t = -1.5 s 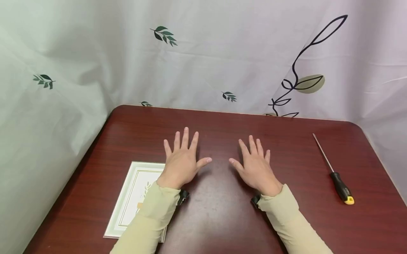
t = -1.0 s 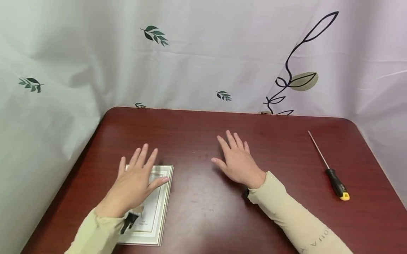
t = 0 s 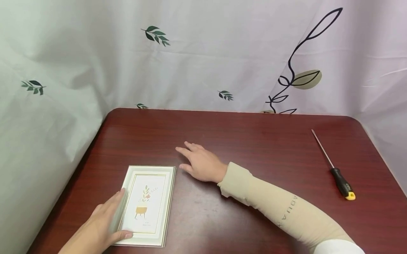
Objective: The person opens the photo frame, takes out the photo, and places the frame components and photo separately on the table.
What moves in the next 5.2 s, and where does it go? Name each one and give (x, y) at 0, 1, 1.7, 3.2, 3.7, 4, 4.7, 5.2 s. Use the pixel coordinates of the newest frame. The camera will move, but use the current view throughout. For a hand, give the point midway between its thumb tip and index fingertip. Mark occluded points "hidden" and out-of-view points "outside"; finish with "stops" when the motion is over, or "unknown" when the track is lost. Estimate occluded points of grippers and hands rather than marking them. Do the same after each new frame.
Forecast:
white photo frame: (144, 203) (144, 203) (146, 201) (181, 176) (196, 161) (207, 155) (220, 145) (220, 143)
left hand: (122, 216) (111, 228) (112, 231) (143, 198) (161, 183) (173, 174) (193, 160) (194, 156)
right hand: (174, 158) (166, 173) (165, 174) (193, 150) (209, 137) (220, 130) (237, 122) (240, 121)

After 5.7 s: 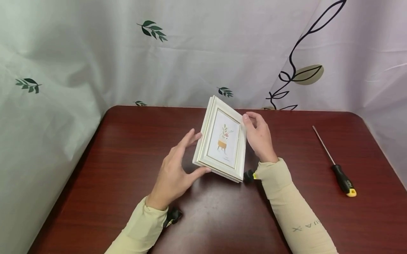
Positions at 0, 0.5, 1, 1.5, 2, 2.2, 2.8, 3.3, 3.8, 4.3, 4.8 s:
white photo frame: (223, 138) (226, 137) (230, 138) (232, 138) (237, 139) (237, 138) (235, 139) (233, 140) (232, 140) (230, 140) (228, 140)
left hand: (199, 152) (206, 155) (215, 163) (219, 166) (219, 166) (218, 165) (218, 167) (215, 166) (211, 165) (207, 163) (205, 161)
right hand: (244, 114) (241, 113) (242, 112) (241, 112) (250, 105) (252, 103) (251, 104) (250, 107) (254, 103) (253, 106) (249, 112)

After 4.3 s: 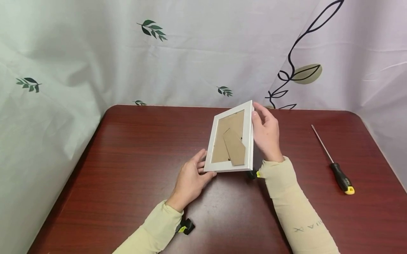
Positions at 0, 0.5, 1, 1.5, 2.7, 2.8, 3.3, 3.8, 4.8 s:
left hand: (207, 162) (205, 160) (203, 159) (206, 157) (207, 157) (206, 157) (207, 160) (208, 140) (215, 142)
right hand: (252, 105) (248, 111) (246, 119) (247, 126) (248, 131) (248, 132) (248, 133) (259, 134) (332, 164)

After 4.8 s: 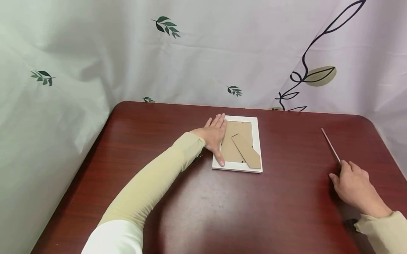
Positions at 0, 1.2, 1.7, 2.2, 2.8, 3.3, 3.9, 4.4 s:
screwdriver with black and yellow handle: (340, 162) (345, 165) (327, 159) (300, 159) (281, 158) (273, 157) (267, 157) (266, 158)
right hand: (343, 168) (353, 178) (328, 169) (298, 169) (277, 166) (272, 166) (266, 167) (264, 167)

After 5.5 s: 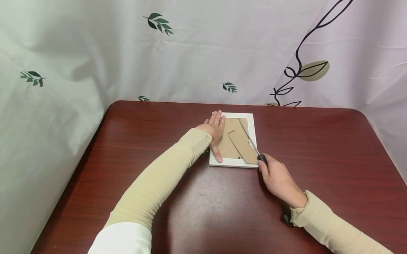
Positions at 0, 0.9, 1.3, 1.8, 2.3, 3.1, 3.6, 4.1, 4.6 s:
screwdriver with black and yellow handle: (259, 155) (259, 154) (260, 154) (259, 153) (259, 152) (262, 153) (261, 156) (254, 162) (253, 163)
left hand: (221, 138) (221, 138) (220, 138) (220, 138) (221, 138) (221, 137) (222, 130) stops
right hand: (259, 164) (259, 163) (259, 163) (259, 163) (259, 162) (261, 159) (258, 161) (251, 168) (249, 171)

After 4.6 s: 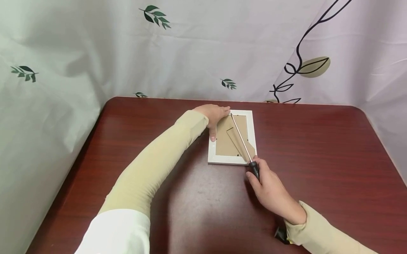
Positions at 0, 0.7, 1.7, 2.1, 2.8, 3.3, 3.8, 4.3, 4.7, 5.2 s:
screwdriver with black and yellow handle: (252, 162) (253, 157) (254, 140) (255, 136) (253, 131) (253, 127) (252, 123) (251, 123) (256, 125) (262, 144)
left hand: (221, 125) (217, 126) (212, 138) (213, 141) (214, 146) (215, 144) (218, 146) (217, 150) (208, 135) (219, 131)
right hand: (248, 169) (251, 161) (254, 143) (256, 137) (254, 131) (253, 125) (250, 122) (250, 121) (256, 129) (259, 149)

